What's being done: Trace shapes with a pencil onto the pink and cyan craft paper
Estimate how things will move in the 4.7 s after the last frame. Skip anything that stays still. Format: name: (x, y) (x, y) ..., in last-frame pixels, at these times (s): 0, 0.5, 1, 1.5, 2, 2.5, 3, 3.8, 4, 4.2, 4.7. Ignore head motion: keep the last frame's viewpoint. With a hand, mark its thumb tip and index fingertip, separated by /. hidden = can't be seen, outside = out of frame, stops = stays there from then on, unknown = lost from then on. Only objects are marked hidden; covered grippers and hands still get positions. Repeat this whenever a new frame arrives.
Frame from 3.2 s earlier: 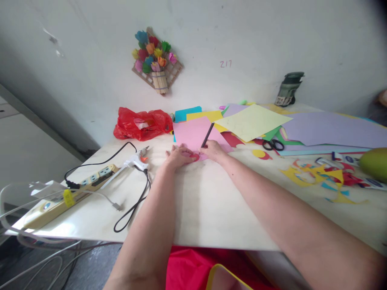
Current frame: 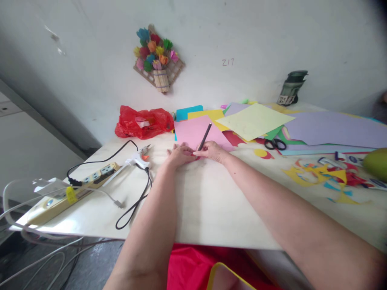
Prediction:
left hand: (197, 158)/(194, 152) (199, 157)/(192, 152) (196, 157)/(181, 146) (195, 155)/(179, 143) unknown
right hand: (194, 153)/(196, 151) (197, 147)/(197, 146) (194, 148)/(195, 149) (192, 148)/(194, 149) (191, 147)/(193, 147) (190, 148)/(192, 148) (190, 149)/(192, 148) (192, 147)/(193, 147) (193, 147)/(194, 146) (193, 147)/(195, 146) (196, 145)/(197, 145)

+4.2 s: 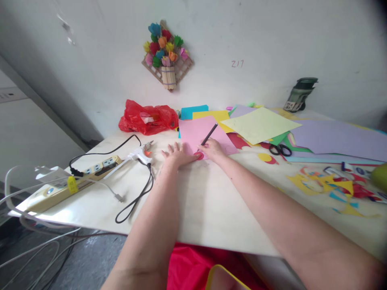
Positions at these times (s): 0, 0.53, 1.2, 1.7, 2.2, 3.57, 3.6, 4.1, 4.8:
left hand: (197, 156)/(183, 143) (197, 155)/(183, 143) (198, 156)/(184, 143) (197, 162)/(193, 149) stops

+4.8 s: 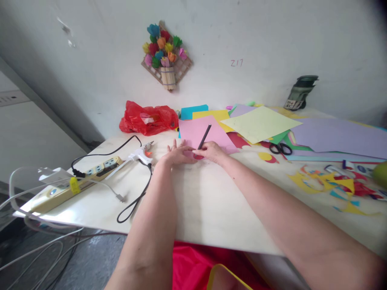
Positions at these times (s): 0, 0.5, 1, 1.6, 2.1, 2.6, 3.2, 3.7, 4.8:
black pencil: (204, 138) (204, 137) (204, 137) (224, 130) (246, 125) (245, 130) (246, 131) (228, 142) (228, 140)
red circle template: (198, 155) (198, 156) (198, 156) (199, 155) (197, 151) (188, 144) (187, 144) (185, 143) (188, 145)
left hand: (195, 162)/(193, 149) (197, 162)/(194, 150) (197, 162)/(195, 150) (201, 156)/(193, 150) (199, 152)/(191, 153) (187, 144)/(184, 148) (188, 143)/(184, 144) (185, 140)/(181, 142) (188, 142)/(185, 145)
right hand: (193, 152)/(195, 152) (195, 153)/(195, 152) (196, 152)/(196, 152) (209, 135)/(207, 138) (228, 125)/(225, 130) (235, 127)/(234, 125) (242, 133)/(238, 130) (228, 141)/(234, 136) (229, 138)/(227, 133)

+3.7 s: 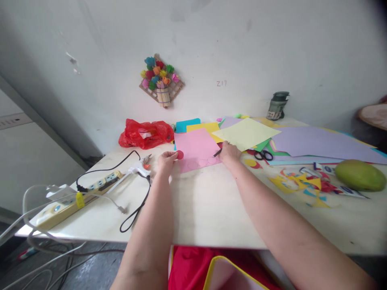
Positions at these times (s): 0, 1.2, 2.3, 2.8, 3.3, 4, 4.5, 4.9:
black pencil: (219, 151) (219, 150) (213, 149) (209, 153) (208, 155) (206, 158) stops
red circle template: (180, 155) (183, 156) (194, 161) stops
pink paper sheet: (197, 149) (199, 150) (206, 148) stops
left hand: (180, 153)/(176, 155) (183, 154)/(180, 157) (195, 158)/(191, 159) (195, 161)/(191, 161) (195, 161)/(192, 160) (188, 158)/(190, 155) (197, 169)/(196, 159) (196, 169)/(195, 161)
right hand: (218, 151)/(224, 146) (219, 148)/(217, 143) (203, 147)/(201, 151) (202, 152)/(200, 153) (201, 158)/(198, 153) (200, 162)/(196, 156) stops

